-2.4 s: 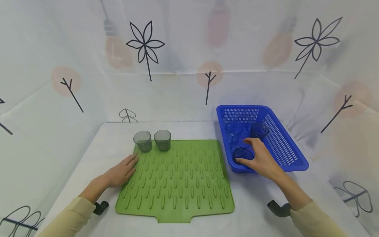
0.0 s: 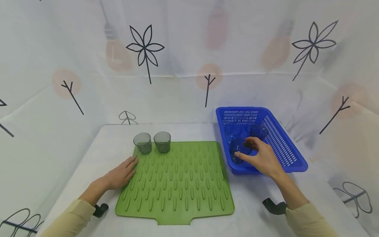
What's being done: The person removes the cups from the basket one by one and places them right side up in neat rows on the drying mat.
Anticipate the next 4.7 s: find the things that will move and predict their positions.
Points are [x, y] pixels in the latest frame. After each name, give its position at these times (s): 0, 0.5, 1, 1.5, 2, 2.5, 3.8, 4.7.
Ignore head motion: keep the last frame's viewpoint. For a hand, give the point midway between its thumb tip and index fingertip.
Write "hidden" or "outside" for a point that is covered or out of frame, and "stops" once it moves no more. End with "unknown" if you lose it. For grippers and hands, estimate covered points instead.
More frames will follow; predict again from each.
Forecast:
smoky gray glass cup: [240, 149] [239, 145] [237, 140] [229, 137] [218, 135] [205, 135] [188, 137] [182, 141]
right hand: [247, 148] [246, 142] [246, 136] [237, 132] [226, 131] [212, 131] [194, 133] [187, 137]

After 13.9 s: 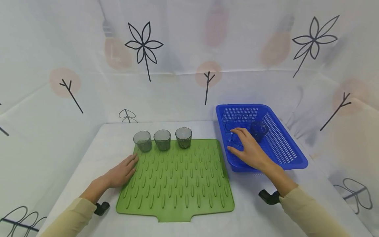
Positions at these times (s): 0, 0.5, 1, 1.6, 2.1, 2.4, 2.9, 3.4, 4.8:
light blue glass cup: [237, 144] [237, 144] [237, 144] [239, 145] [239, 145] [239, 144] [242, 142] [240, 137] [227, 133]
right hand: [235, 140] [245, 140] [247, 140] [246, 141] [247, 141] [247, 141] [249, 139] [248, 135] [233, 129]

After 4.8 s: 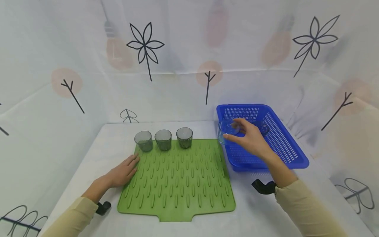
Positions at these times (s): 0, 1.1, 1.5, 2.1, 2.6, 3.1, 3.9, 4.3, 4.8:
light blue glass cup: [228, 132] [213, 136] [207, 137] stops
right hand: [235, 128] [220, 133] [213, 134] [210, 135] [211, 134] [211, 133] [210, 130] [215, 128] [230, 132]

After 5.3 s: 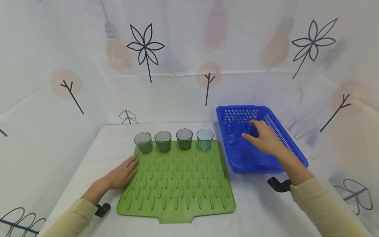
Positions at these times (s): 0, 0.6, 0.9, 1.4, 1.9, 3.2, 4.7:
right hand: [252, 128] [265, 121] [267, 119] [268, 125] [265, 129] [266, 126] [260, 121]

